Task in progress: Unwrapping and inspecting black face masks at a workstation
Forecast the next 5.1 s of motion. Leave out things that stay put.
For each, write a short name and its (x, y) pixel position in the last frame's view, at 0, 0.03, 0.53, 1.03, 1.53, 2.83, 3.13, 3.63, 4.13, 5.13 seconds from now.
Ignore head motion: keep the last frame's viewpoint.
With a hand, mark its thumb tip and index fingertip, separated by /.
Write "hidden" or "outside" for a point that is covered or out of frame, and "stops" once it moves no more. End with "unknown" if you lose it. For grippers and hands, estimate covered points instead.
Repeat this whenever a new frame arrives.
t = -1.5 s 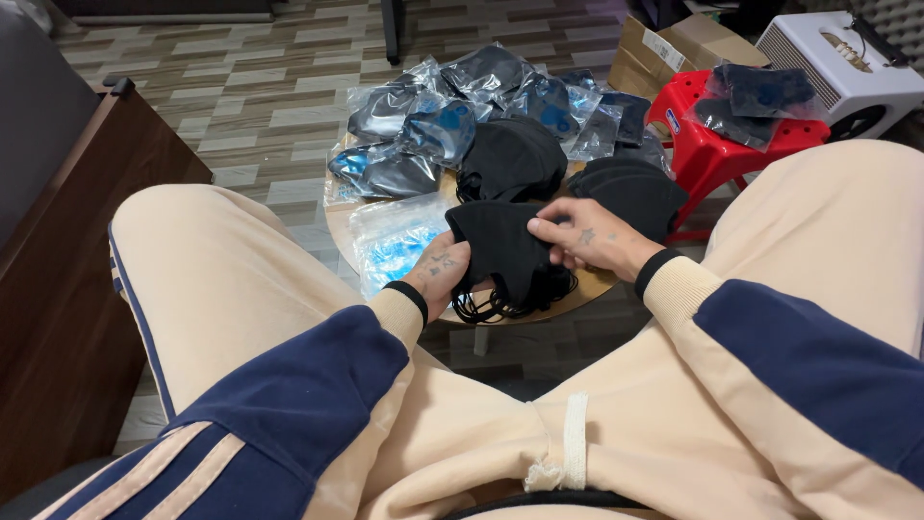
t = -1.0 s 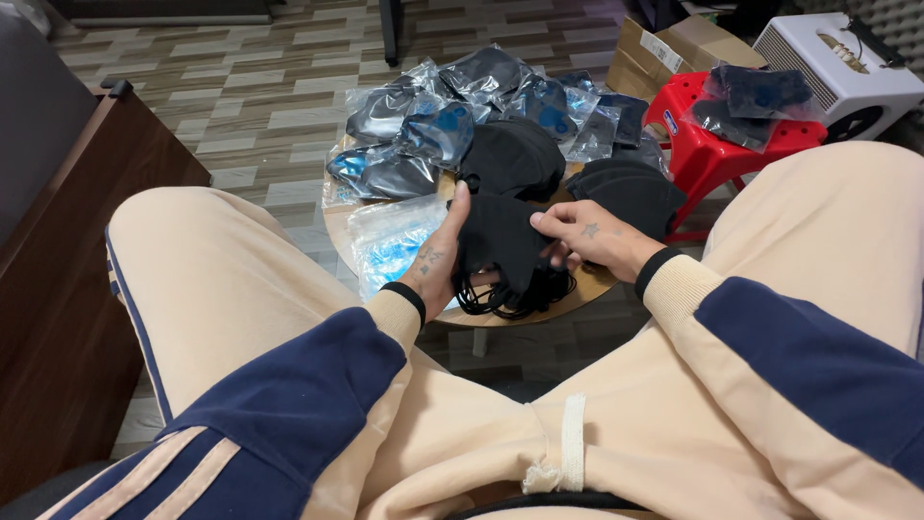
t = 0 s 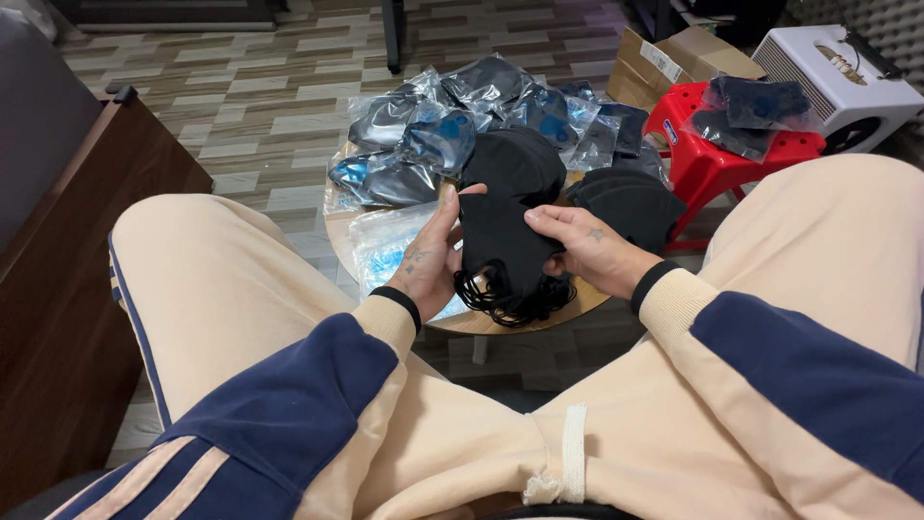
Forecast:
stack of black face masks: (501, 243) (501, 243) (469, 252) (466, 255) (467, 255) (490, 260) (500, 257) (501, 248) (504, 251) (459, 248)
left hand: (453, 188)/(482, 188) (453, 188)/(483, 189) (465, 237)/(464, 244) (458, 238)/(456, 242) (463, 236)/(453, 242) (489, 218)/(503, 237) (485, 212)/(496, 235) (454, 196)/(477, 191) (476, 201)/(495, 212) (448, 228)/(442, 240)
right hand: (526, 215)/(518, 226) (526, 214)/(518, 225) (522, 239)/(522, 234) (531, 269)/(528, 257) (550, 244)/(555, 232) (532, 233)/(537, 229) (529, 229)/(533, 218) (531, 223)/(520, 234) (529, 221)/(522, 233) (543, 268)/(537, 260)

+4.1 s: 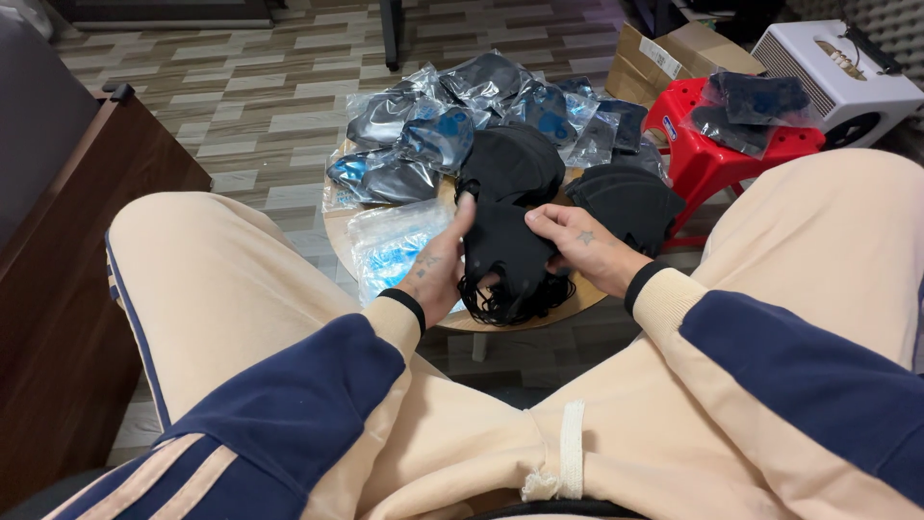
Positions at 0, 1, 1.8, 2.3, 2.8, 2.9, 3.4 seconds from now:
stack of black face masks: (504, 248) (458, 246) (457, 237) (479, 252) (497, 252) (497, 249) (500, 240)
black face mask: hidden (522, 243) (534, 232) (500, 242) (503, 246) (502, 245) (503, 236)
left hand: (475, 198)/(494, 209) (447, 226)/(442, 237) (440, 216)/(432, 230) (492, 214)/(491, 228) (479, 208)/(490, 231) (479, 210)/(491, 230) (454, 188)/(484, 183)
right hand: (529, 218)/(522, 230) (543, 265)/(537, 257) (563, 212)/(556, 208) (530, 231)/(537, 225) (529, 226)/(536, 218) (527, 223)/(527, 227) (527, 214)/(524, 232)

